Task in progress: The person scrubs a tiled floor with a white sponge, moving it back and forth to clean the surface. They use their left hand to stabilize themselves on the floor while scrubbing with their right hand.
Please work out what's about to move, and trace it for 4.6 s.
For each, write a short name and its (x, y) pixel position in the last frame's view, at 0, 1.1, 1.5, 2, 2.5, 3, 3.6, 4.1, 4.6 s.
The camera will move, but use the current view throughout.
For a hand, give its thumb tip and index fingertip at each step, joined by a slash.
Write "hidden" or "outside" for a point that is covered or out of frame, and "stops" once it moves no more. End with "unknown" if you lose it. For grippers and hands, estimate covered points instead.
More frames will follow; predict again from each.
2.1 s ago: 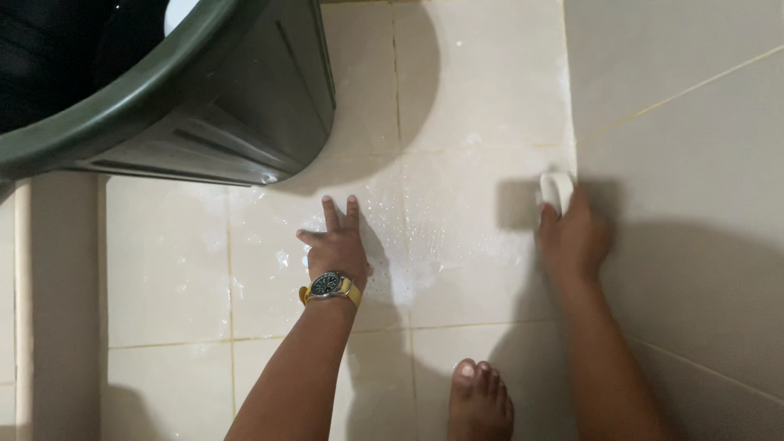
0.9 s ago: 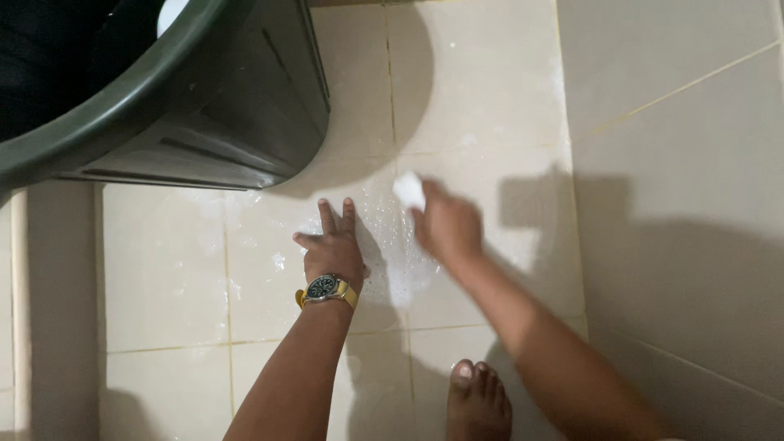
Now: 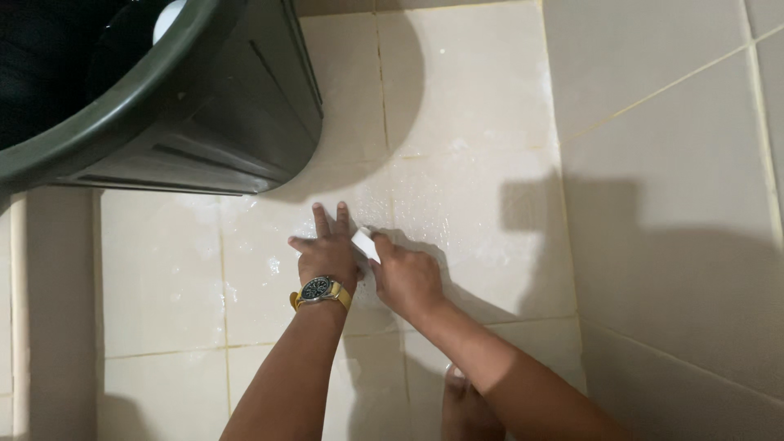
white scrub brush: (366, 245) (435, 149) (541, 202) (391, 198) (379, 218) (377, 218) (378, 221) (464, 193) (368, 205)
right hand: (375, 262)/(375, 239) (435, 167)/(452, 142) (533, 215)/(557, 207) (395, 212)/(399, 188) (386, 234)/(389, 210) (386, 236)/(388, 212) (383, 237)/(385, 208) (461, 208)/(486, 185) (377, 219)/(378, 192)

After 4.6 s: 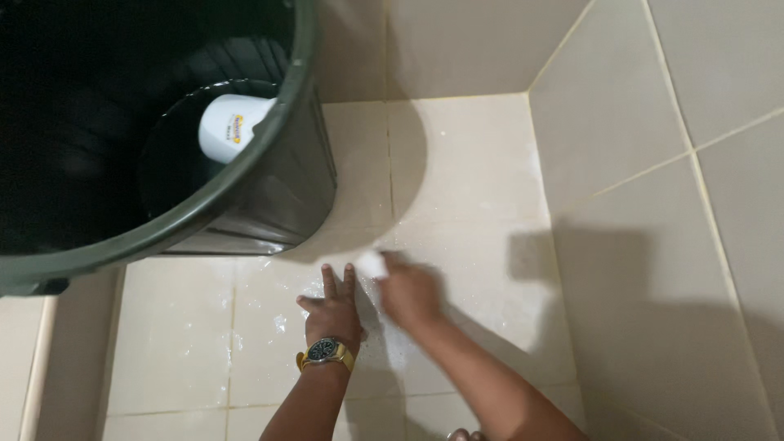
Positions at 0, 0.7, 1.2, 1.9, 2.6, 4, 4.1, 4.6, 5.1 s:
white scrub brush: (372, 266) (453, 238) (398, 268) (404, 257) (396, 269) (345, 270) (354, 268) (270, 270) (409, 246)
left hand: (363, 335)/(346, 267) (360, 335)/(347, 268) (361, 336)/(347, 269) (363, 325)/(352, 265) (390, 291)/(391, 280) (357, 264)/(330, 268) (371, 277)/(340, 271) (284, 278)/(263, 302) (406, 268)/(397, 249)
right hand: (380, 279)/(382, 253) (451, 252)/(468, 236) (403, 286)/(407, 262) (398, 278)/(409, 244) (409, 291)/(395, 270) (426, 323)/(436, 251) (425, 324)/(433, 251) (428, 321)/(438, 238) (432, 318)/(439, 238)

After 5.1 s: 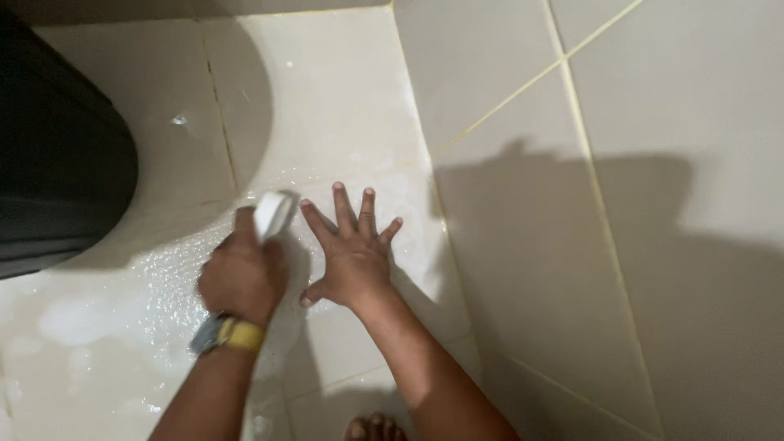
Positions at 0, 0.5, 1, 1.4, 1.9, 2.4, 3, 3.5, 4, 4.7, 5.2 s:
white scrub brush: (273, 217) (220, 240) (122, 260) (284, 190) (294, 270) (280, 218) (233, 189) (222, 270) (196, 299) (198, 263) (275, 194)
left hand: (273, 246)/(258, 223) (235, 264)/(195, 239) (146, 277)/(97, 276) (286, 217)/(270, 198) (292, 298)/(279, 271) (279, 245)/(267, 229) (233, 213)/(210, 195) (225, 291)/(198, 268) (206, 297)/(172, 297) (204, 284)/(172, 281) (272, 217)/(260, 200)

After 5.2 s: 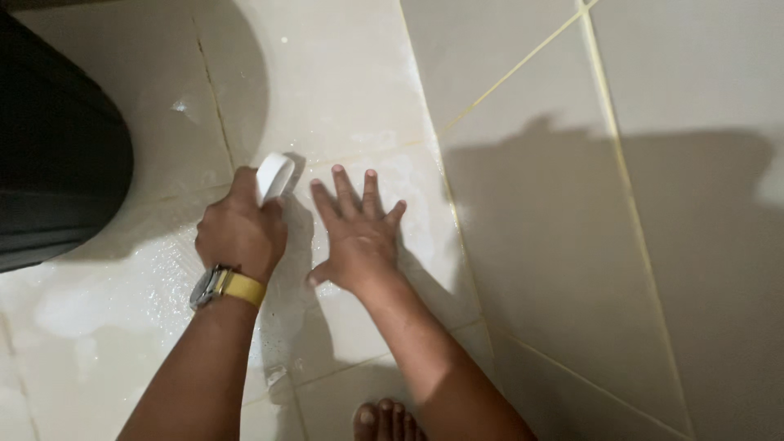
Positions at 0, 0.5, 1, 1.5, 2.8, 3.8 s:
white scrub brush: (274, 179) (344, 252) (356, 225) (347, 170) (286, 253) (185, 205)
left hand: (272, 204)/(259, 186) (335, 280)/(331, 249) (355, 250)/(348, 228) (335, 193)/(327, 181) (285, 274)/(272, 250) (195, 228)/(161, 213)
right hand: (318, 283)/(317, 184) (374, 272)/(367, 184) (374, 268)/(377, 171) (369, 270)/(377, 169) stops

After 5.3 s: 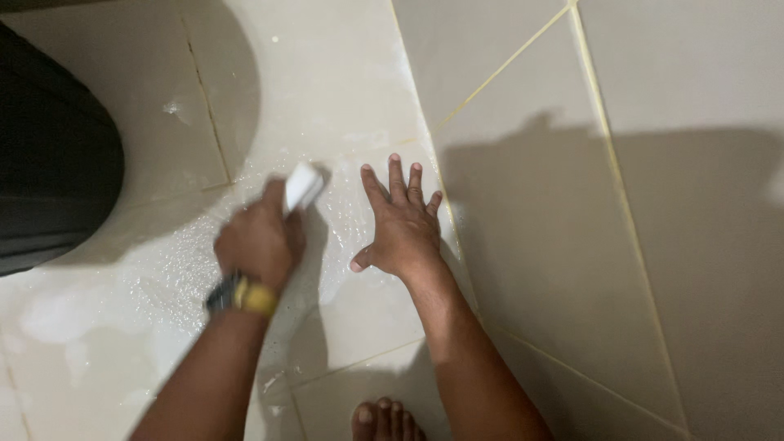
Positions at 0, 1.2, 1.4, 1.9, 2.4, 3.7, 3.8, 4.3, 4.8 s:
white scrub brush: (303, 187) (338, 252) (326, 259) (292, 228) (252, 185) (221, 291) (197, 268) (192, 240) (325, 181)
left hand: (296, 215)/(287, 195) (330, 276)/(326, 244) (322, 285)/(316, 250) (287, 254)/(282, 229) (251, 208)/(237, 186) (226, 309)/(202, 284) (212, 268)/(172, 269) (201, 259)/(170, 253) (315, 203)/(311, 191)
right hand: (357, 271)/(368, 170) (357, 269)/(370, 167) (356, 269)/(369, 167) (358, 270)/(370, 169) (358, 270)/(369, 169) (357, 269)/(367, 167) (356, 270)/(363, 168) (343, 274)/(337, 172) (347, 269)/(355, 171)

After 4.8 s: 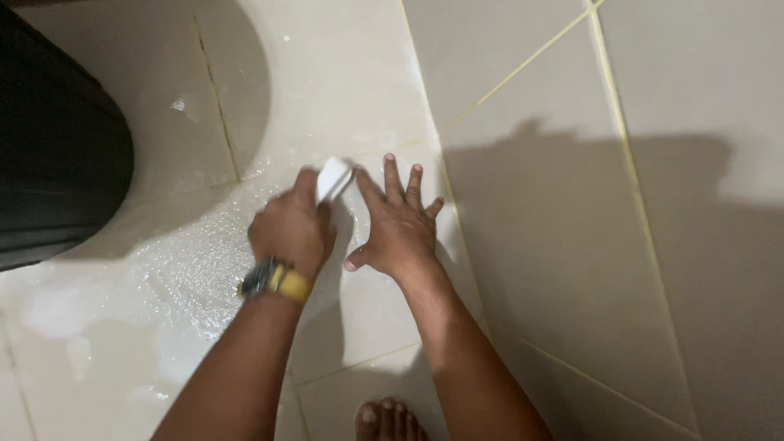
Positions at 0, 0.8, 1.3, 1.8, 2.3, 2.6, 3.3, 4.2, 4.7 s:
white scrub brush: (333, 181) (312, 185) (319, 268) (270, 203) (223, 229) (202, 221) (169, 226) (340, 211) (319, 205)
left hand: (323, 202)/(318, 191) (311, 209)/(299, 190) (320, 288)/(307, 260) (267, 221)/(255, 198) (226, 247)/(204, 222) (208, 239)/(178, 220) (181, 243)/(146, 235) (334, 233)/(328, 212) (315, 228)/(306, 207)

